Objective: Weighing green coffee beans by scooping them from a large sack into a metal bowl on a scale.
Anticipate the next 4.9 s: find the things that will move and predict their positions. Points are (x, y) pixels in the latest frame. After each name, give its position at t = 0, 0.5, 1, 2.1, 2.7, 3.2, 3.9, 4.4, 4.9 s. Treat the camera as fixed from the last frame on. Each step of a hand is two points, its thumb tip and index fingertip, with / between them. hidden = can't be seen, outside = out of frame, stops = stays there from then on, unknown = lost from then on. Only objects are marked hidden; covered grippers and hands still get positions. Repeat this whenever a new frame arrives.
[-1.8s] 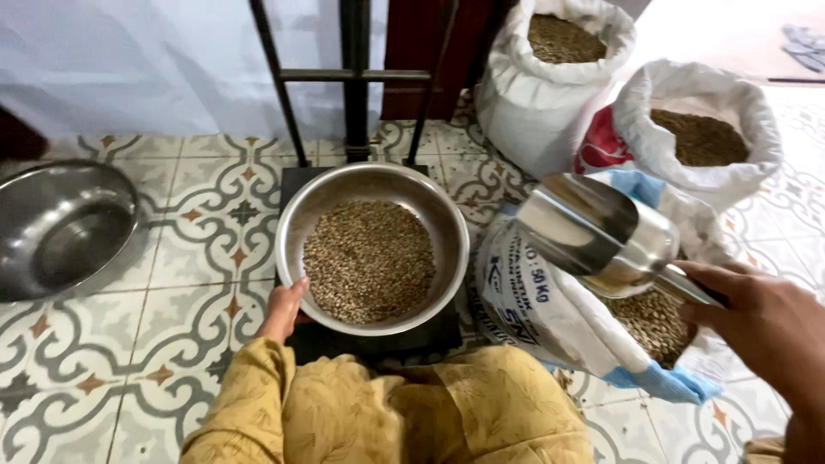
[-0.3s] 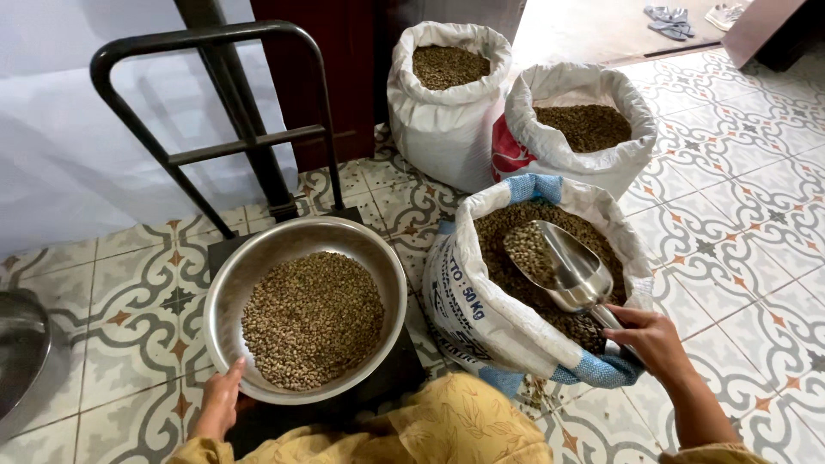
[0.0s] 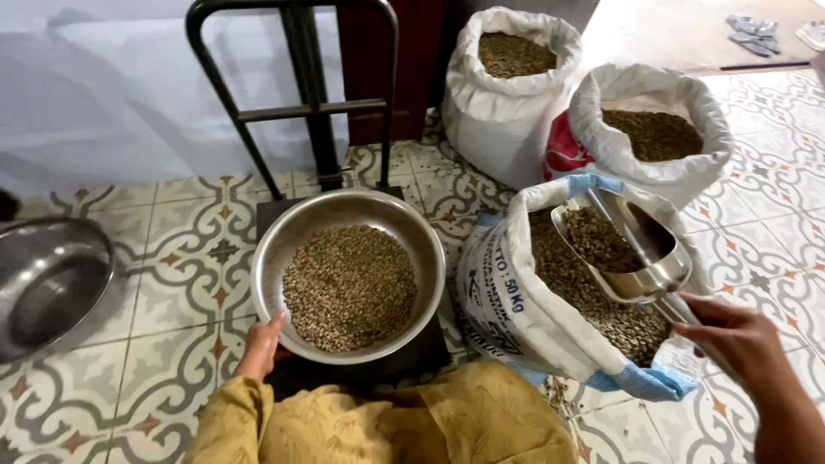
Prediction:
metal scoop: (629, 250) (421, 232) (429, 214) (602, 288) (618, 274) (567, 255) (436, 241) (698, 320) (614, 295)
left hand: (285, 310)/(281, 327) (287, 316)/(277, 328) (286, 314)/(278, 327) (279, 316)/(267, 337) (281, 317)/(272, 336) (290, 311)/(290, 330) (285, 313)/(265, 335) (281, 314)/(276, 337) (283, 316)/(269, 334)
right hand: (677, 333)/(679, 296) (481, 259)/(479, 250) (484, 241)/(493, 233) (629, 340)/(629, 320) (651, 348)/(650, 320) (638, 326)/(631, 284) (509, 267)/(496, 242) (788, 370)/(784, 379) (648, 347)/(649, 324)

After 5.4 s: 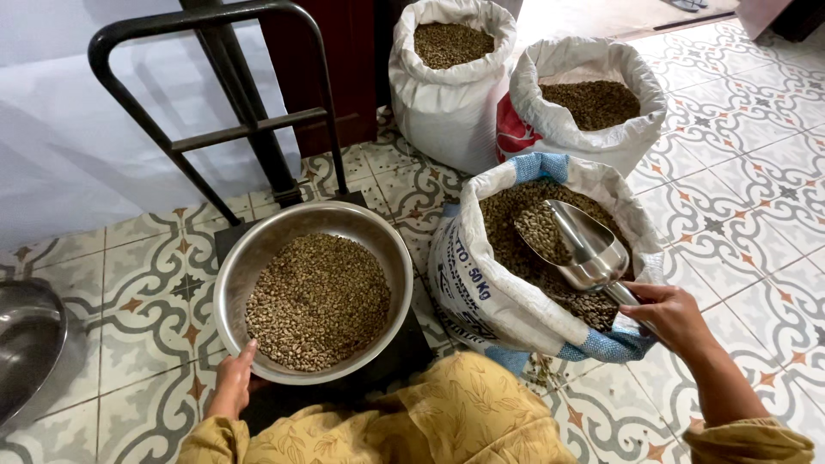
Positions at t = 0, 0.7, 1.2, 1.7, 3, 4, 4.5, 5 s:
metal scoop: (577, 250) (432, 227) (405, 215) (635, 262) (583, 226) (432, 243) (609, 270) (559, 262)
right hand: (623, 310)/(620, 286) (494, 260)/(486, 229) (471, 228)/(457, 209) (712, 298)/(705, 294) (641, 293)/(641, 255) (506, 262)/(483, 232) (678, 300)/(684, 310) (591, 302)/(592, 282)

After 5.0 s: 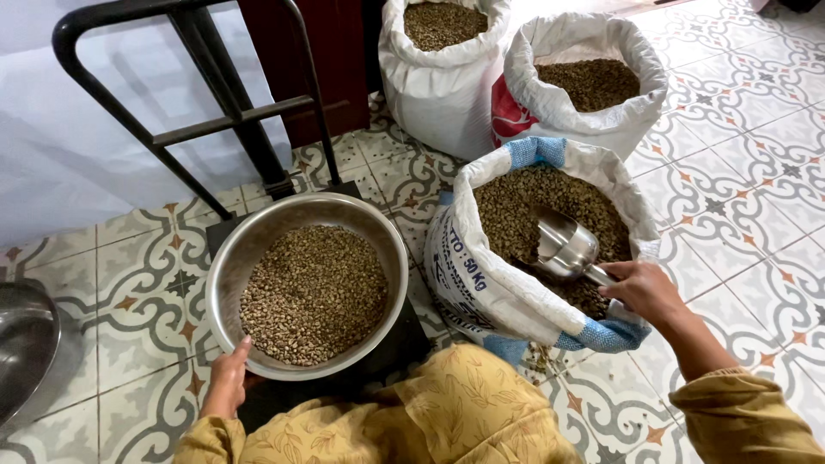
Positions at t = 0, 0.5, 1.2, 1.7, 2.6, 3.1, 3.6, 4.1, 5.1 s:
metal scoop: (565, 249) (597, 233) (359, 282) (532, 199) (576, 248) (606, 212) (374, 222) (456, 196) (573, 248)
left hand: (249, 339)/(240, 356) (251, 333)/(249, 355) (247, 336)/(255, 354) (249, 334)/(256, 346) (255, 334)/(249, 356) (256, 331)/(253, 352) (255, 331)/(258, 357) (252, 334)/(256, 348) (251, 336)/(246, 356)
right hand: (598, 289)/(598, 268) (657, 298)/(654, 267) (428, 275)/(419, 268) (616, 254)/(598, 208) (608, 291)/(610, 269) (669, 281)/(665, 248) (441, 240)/(423, 215) (533, 229)/(516, 195) (604, 294)/(607, 273)

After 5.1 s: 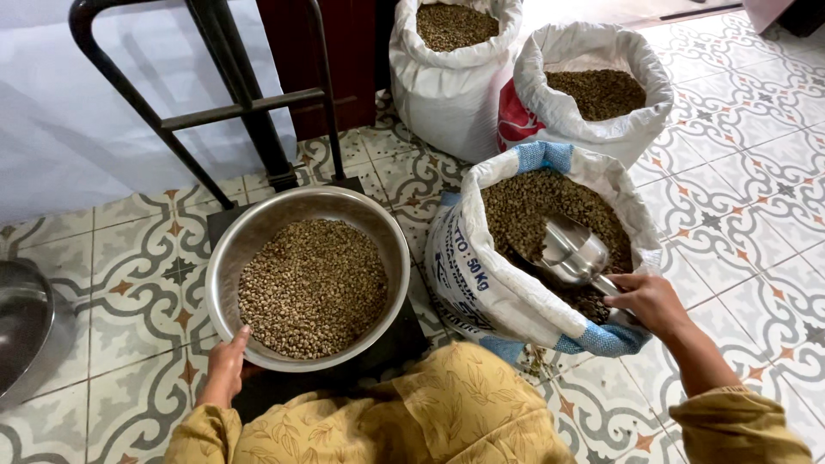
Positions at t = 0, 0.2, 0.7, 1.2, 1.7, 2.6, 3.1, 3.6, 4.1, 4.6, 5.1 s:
metal scoop: (574, 253) (586, 239) (582, 213) (374, 275) (514, 198) (574, 254) (613, 225) (401, 262) (441, 215) (596, 246) (577, 248)
right hand: (602, 299)/(606, 278) (631, 305)/(627, 280) (645, 280)/(639, 241) (433, 268)/(414, 251) (597, 246)/(575, 201) (612, 308)/(607, 300) (670, 300)/(658, 267) (466, 284)/(454, 253) (516, 243)/(491, 202) (660, 283)/(653, 268) (618, 304)/(613, 282)

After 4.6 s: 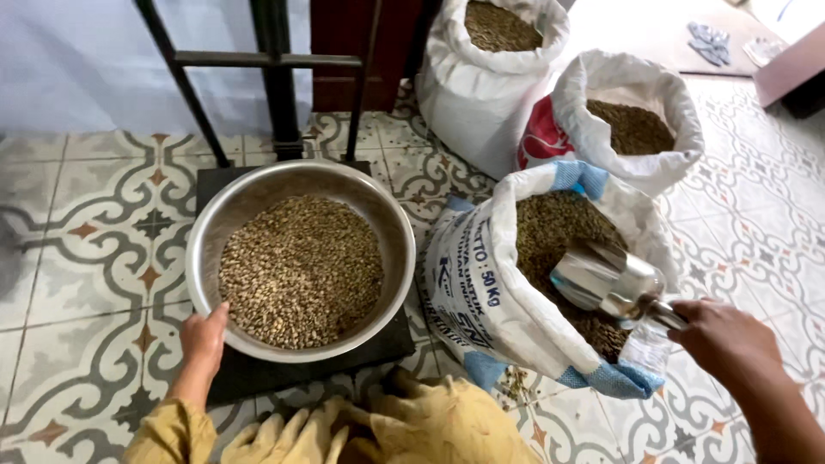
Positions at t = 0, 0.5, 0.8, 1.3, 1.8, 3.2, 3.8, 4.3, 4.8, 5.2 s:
metal scoop: (612, 282) (588, 281) (619, 275) (522, 232) (451, 222) (584, 265) (544, 225) (376, 239) (486, 220) (631, 314)
right hand: (675, 332)/(667, 315) (622, 344)/(619, 321) (660, 354)/(658, 325) (600, 286)/(584, 247) (527, 244)/(527, 231) (605, 341)/(608, 313) (609, 305)/(606, 262) (431, 259)/(429, 246) (559, 287)/(553, 234) (695, 375)/(683, 370)

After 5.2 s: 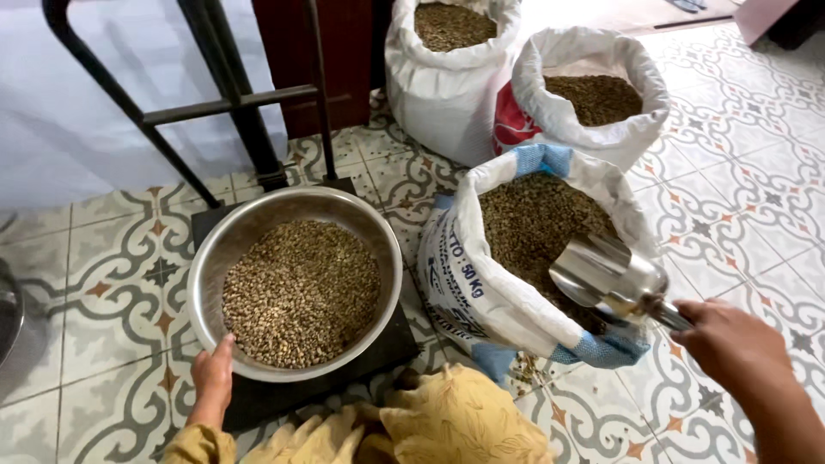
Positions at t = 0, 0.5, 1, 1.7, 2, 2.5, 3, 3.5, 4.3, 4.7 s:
metal scoop: (612, 281) (554, 252) (565, 230) (426, 226) (359, 219) (460, 205) (593, 271) (554, 256) (579, 218) (424, 222)
right hand: (680, 331)/(670, 328) (579, 297)/(579, 286) (592, 303)/(596, 278) (494, 269)/(479, 237) (396, 229)/(409, 221) (532, 254)/(525, 211) (660, 317)/(647, 319) (581, 300)/(582, 284) (615, 299)/(617, 268) (488, 275)/(479, 242)

